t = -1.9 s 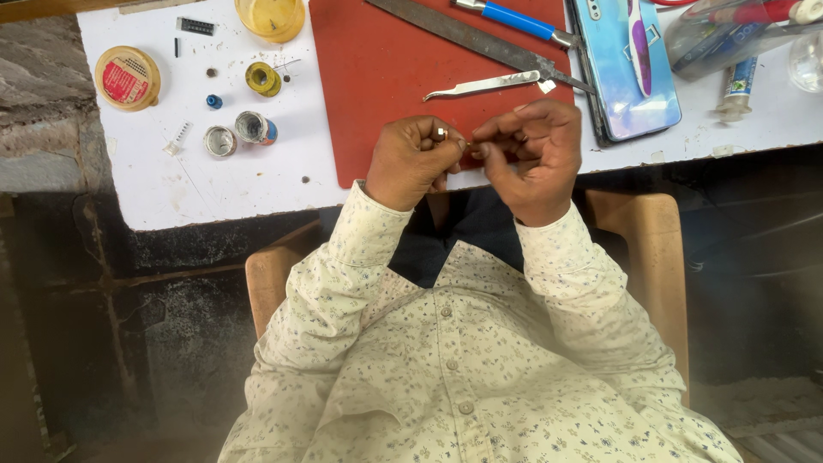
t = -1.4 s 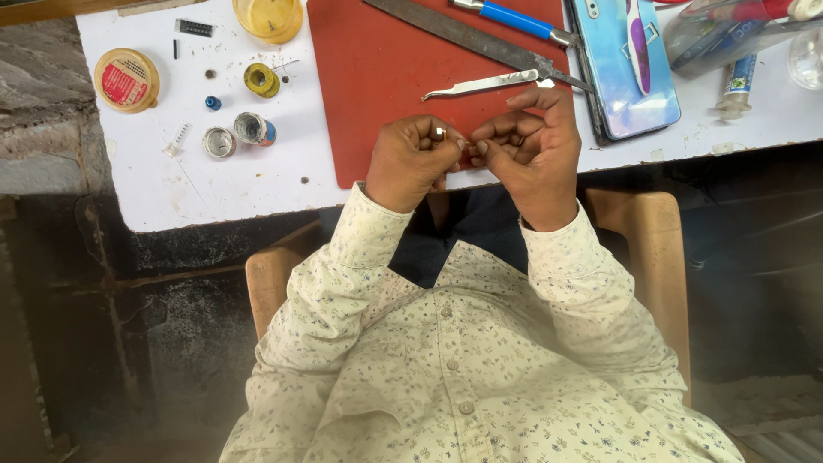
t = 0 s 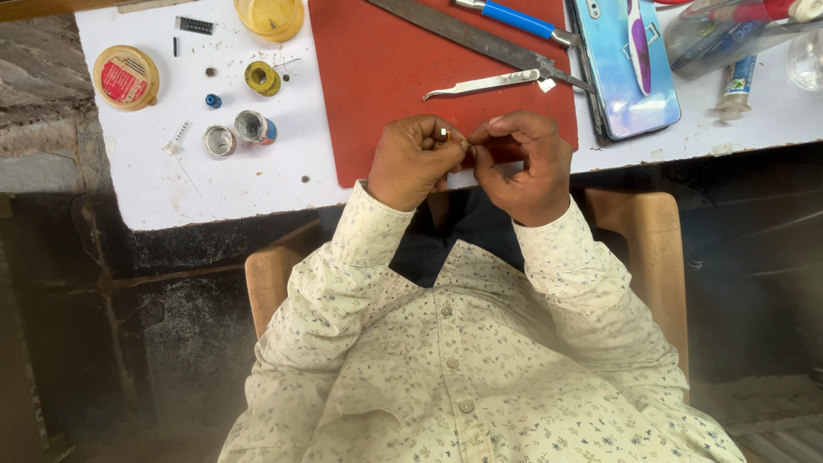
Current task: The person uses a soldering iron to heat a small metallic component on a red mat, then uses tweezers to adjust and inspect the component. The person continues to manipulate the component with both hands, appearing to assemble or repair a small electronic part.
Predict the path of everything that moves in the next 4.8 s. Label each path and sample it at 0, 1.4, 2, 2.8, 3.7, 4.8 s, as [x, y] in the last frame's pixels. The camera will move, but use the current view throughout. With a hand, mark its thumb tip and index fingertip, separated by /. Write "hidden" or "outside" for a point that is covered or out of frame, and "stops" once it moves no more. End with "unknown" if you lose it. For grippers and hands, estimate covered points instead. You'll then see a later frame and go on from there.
small metallic component with thin wires: [445, 132] [448, 133] [448, 127] [444, 128] [394, 159] [427, 134]
curved silver tweezers: [486, 84] [486, 84] [486, 84] [486, 84] [476, 95] [504, 29]
left hand: [460, 144]/[461, 149] [460, 139]/[451, 155] [459, 133]/[449, 150] [454, 130]/[446, 153] [402, 159]/[402, 175] [430, 135]/[436, 147]
right hand: [477, 144]/[498, 120] [479, 145]/[503, 120] [535, 142]/[575, 119] [560, 170]/[593, 156] [498, 111]/[496, 91] [491, 137]/[487, 120]

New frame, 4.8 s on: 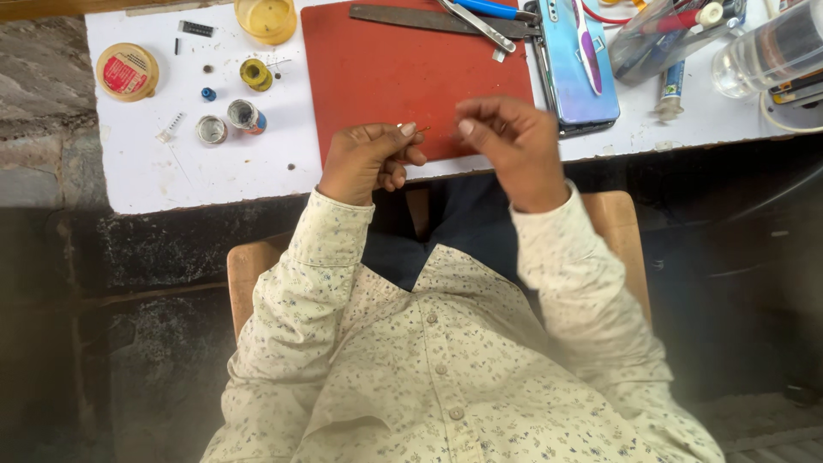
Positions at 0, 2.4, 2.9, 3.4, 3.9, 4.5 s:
small metallic component with thin wires: [404, 126] [348, 165] [378, 166] [371, 104] [374, 121] [377, 126]
black soldering iron: hidden hidden [441, 125] [418, 101] stops
left hand: [407, 126]/[414, 141] [339, 166]/[354, 174] [369, 163]/[381, 177] [373, 104]/[387, 119] [373, 119]/[389, 143] [379, 124]/[391, 150]
right hand: [467, 127]/[463, 111] [657, 175]/[675, 148] [466, 164]/[469, 139] [462, 129]/[462, 110] [410, 126]/[403, 110] [409, 131]/[402, 121]

